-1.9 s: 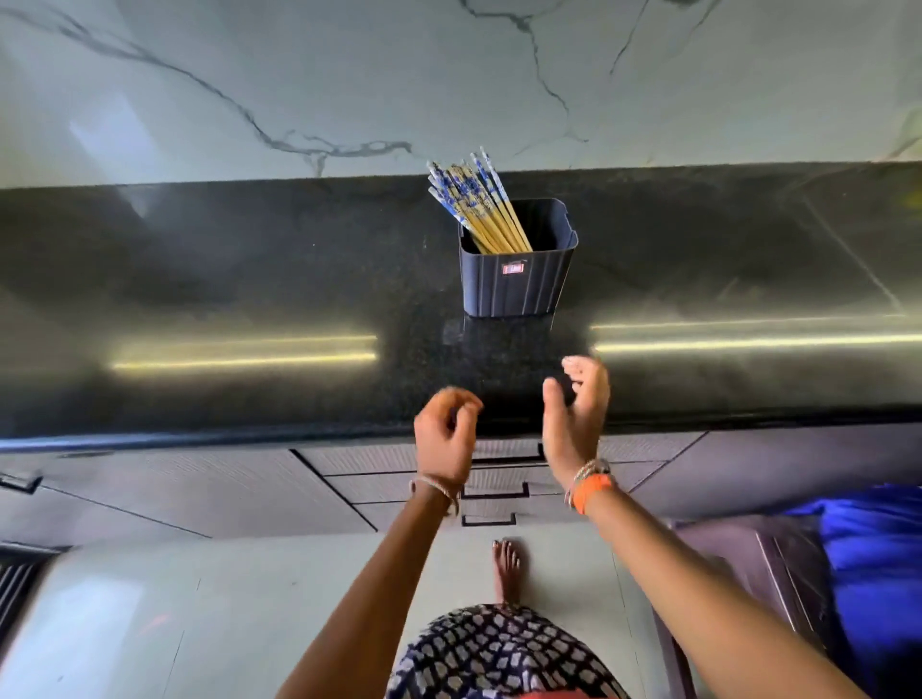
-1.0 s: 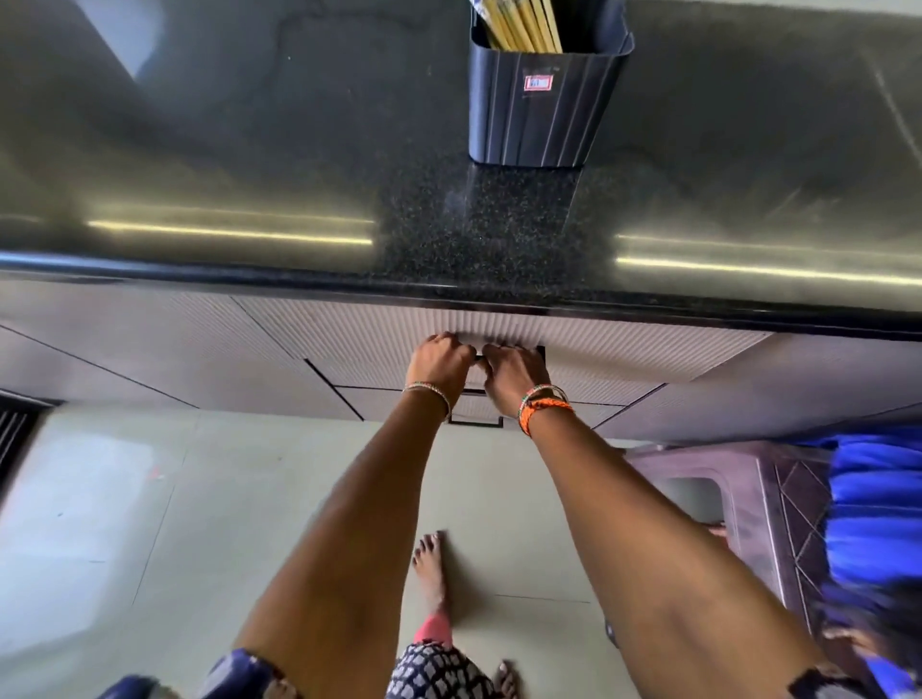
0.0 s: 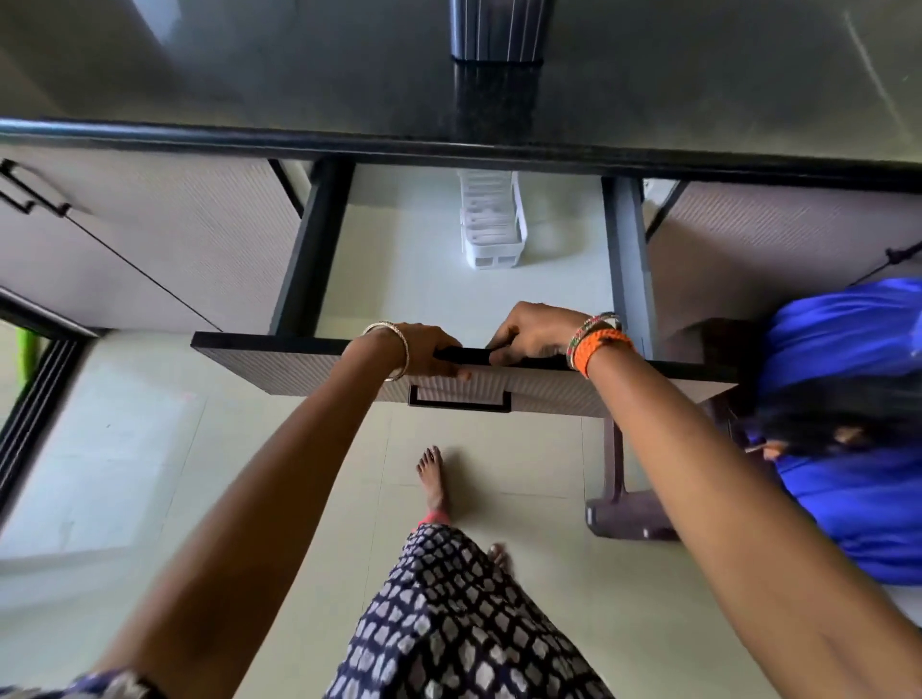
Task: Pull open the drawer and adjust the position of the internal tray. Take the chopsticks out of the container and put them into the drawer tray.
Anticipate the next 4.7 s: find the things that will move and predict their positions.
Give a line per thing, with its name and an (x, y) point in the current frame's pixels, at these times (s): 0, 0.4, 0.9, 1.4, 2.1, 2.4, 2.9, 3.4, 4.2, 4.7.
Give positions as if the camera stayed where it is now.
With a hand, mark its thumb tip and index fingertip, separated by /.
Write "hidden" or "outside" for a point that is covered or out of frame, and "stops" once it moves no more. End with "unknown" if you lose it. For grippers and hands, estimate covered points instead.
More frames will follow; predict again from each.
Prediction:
ribbed-front drawer with black handle: (468, 288) (463, 336) (474, 344) stops
white slotted plastic tray: (493, 213) (493, 213) (493, 213) (479, 262) (471, 376) (470, 381) stops
left hand: (469, 376)/(457, 368) (457, 503)/(463, 475) (437, 409)/(447, 416) (416, 279)/(452, 245) (417, 410)/(401, 407) (414, 407)/(408, 402) (469, 7)/(455, 35) outside outside outside
right hand: (488, 361)/(483, 355) (483, 488)/(469, 474) (455, 431)/(485, 446) (446, 289)/(465, 283) (522, 412)/(500, 408) (514, 411)/(500, 410) (554, 20)/(536, 30) outside outside outside

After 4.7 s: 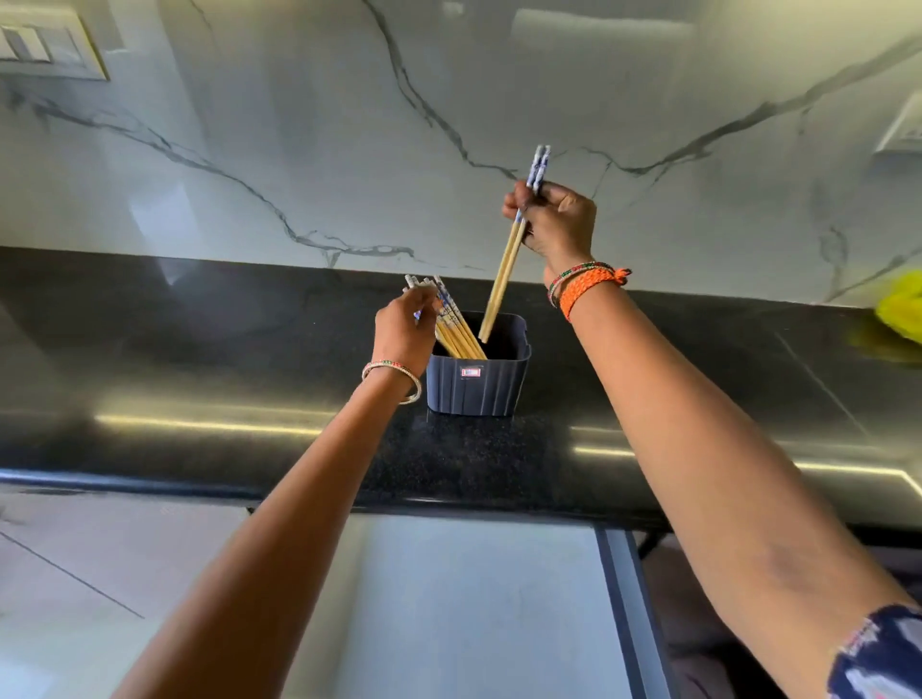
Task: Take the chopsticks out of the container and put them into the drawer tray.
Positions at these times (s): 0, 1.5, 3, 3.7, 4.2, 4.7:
pair of blue-patterned wooden chopsticks: (513, 244) outside hidden hidden outside outside
pair of blue-patterned wooden chopsticks: hidden hidden (455, 315) (475, 263) (500, 649) outside
left hand: (431, 303)/(434, 291) outside (416, 321)/(414, 317) (408, 320)/(414, 302) (362, 611)/(379, 598) outside
right hand: (513, 196)/(510, 199) outside (455, 300)/(451, 293) (474, 229)/(472, 223) (560, 571)/(566, 575) outside

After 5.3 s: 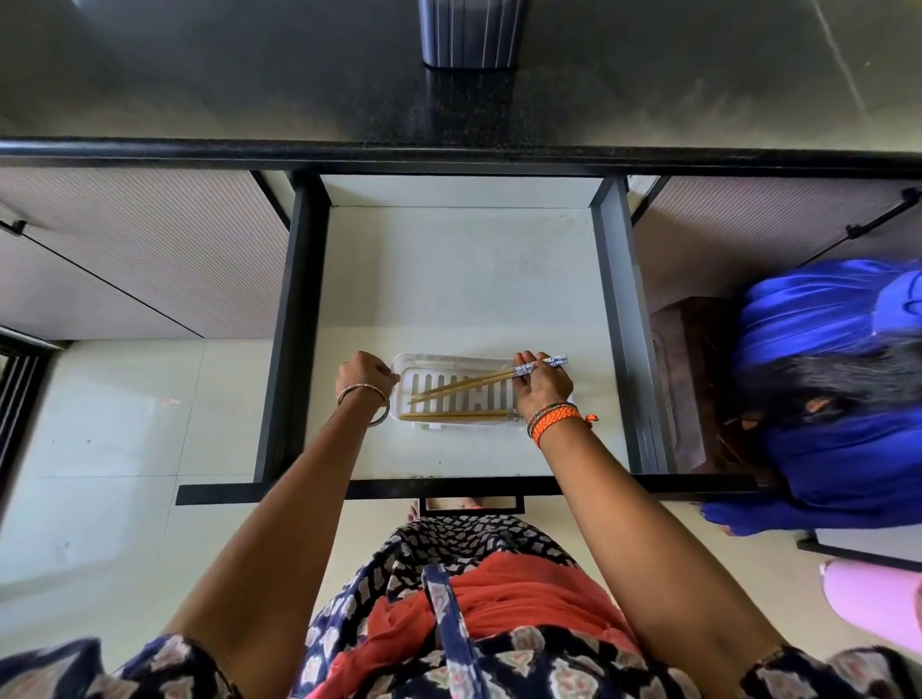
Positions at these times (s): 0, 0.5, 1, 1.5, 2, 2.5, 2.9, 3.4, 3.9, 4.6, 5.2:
pair of blue-patterned wooden chopsticks: (487, 379) (478, 394) (477, 387) (476, 391) (475, 404) (475, 389) hidden hidden hidden hidden hidden
pair of blue-patterned wooden chopsticks: hidden hidden hidden hidden hidden hidden hidden outside outside (491, 373) (481, 382)
left hand: (399, 375)/(393, 376) (398, 377)/(391, 379) (398, 377)/(390, 379) (400, 376)/(393, 379) (398, 378)/(391, 381) (382, 169)/(398, 162) outside outside outside (396, 383)/(388, 385) (398, 381)/(389, 386)
right hand: (536, 366)/(534, 356) (526, 385)/(515, 372) (510, 382)/(509, 386) (476, 404)/(465, 386) (479, 408)/(462, 397) (496, 151)/(470, 160) outside outside outside (544, 350)/(536, 348) (537, 371)/(528, 362)

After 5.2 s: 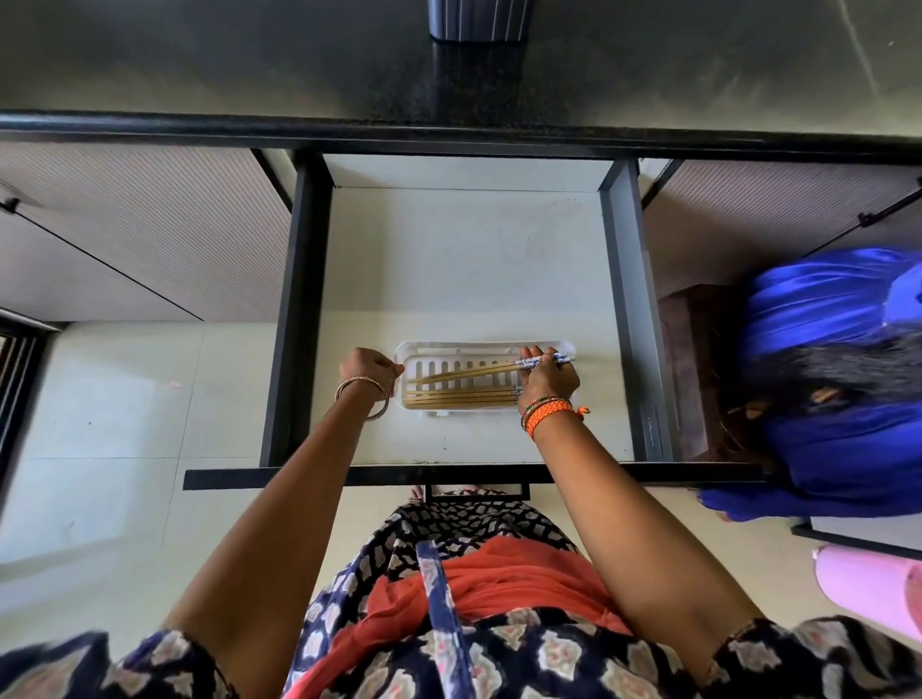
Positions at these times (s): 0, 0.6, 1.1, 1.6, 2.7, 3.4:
pair of blue-patterned wooden chopsticks: hidden hidden hidden hidden outside (529, 104)
left hand: (404, 367)/(395, 372) (402, 368)/(394, 372) (404, 371)/(396, 374) (393, 273)/(403, 272) outside (397, 157)/(404, 142)
right hand: (545, 358)/(536, 349) (505, 372)/(497, 373) (481, 392)/(464, 381) (481, 279)/(457, 280) outside (577, 38)/(585, 3)

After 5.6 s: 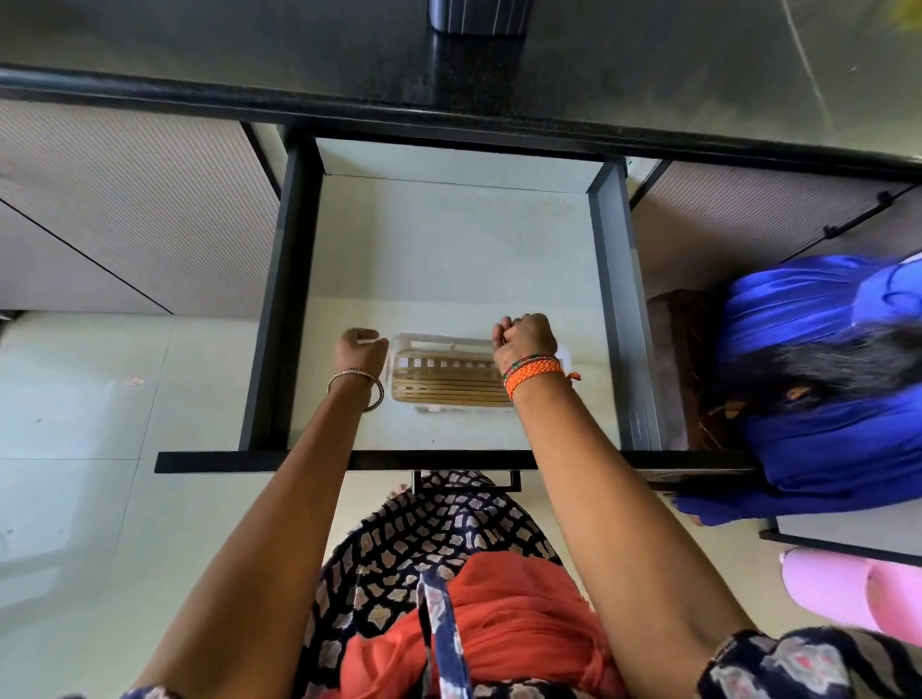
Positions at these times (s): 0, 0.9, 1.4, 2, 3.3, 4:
pair of blue-patterned wooden chopsticks: (473, 356) hidden hidden (489, 336) hidden hidden
small bunch of blue-patterned wooden chopsticks: hidden outside outside outside (490, 353) (493, 374)
left hand: (385, 345)/(382, 339) outside outside outside (458, 371)/(460, 383) (379, 334)/(390, 325)
right hand: (520, 334)/(518, 321) outside outside outside (533, 321)/(537, 311) (489, 377)/(465, 362)

